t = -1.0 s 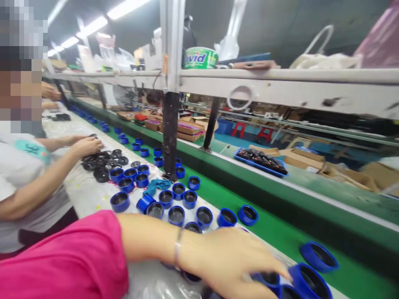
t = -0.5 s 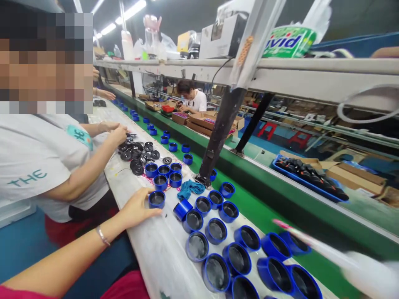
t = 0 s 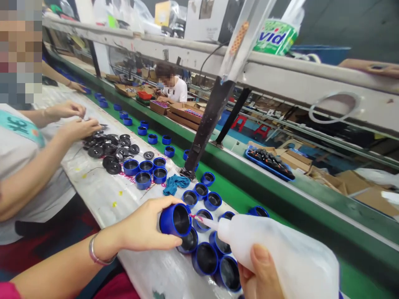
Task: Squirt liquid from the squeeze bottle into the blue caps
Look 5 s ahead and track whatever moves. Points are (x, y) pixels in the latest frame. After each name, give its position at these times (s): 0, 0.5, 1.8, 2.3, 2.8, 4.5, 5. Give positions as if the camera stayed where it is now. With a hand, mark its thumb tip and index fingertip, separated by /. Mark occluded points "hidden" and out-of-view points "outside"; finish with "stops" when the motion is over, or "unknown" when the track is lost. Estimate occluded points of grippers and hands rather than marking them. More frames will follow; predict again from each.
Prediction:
blue cap with black inside: (175, 220) (183, 225) (200, 229) (204, 236) (209, 246) (224, 178) (215, 177)
left hand: (177, 242)/(185, 214) (182, 241)/(195, 212) (200, 244)/(209, 212) (203, 261)/(217, 219) (207, 277)/(223, 227) (229, 181)/(224, 175) (162, 182)/(155, 168)

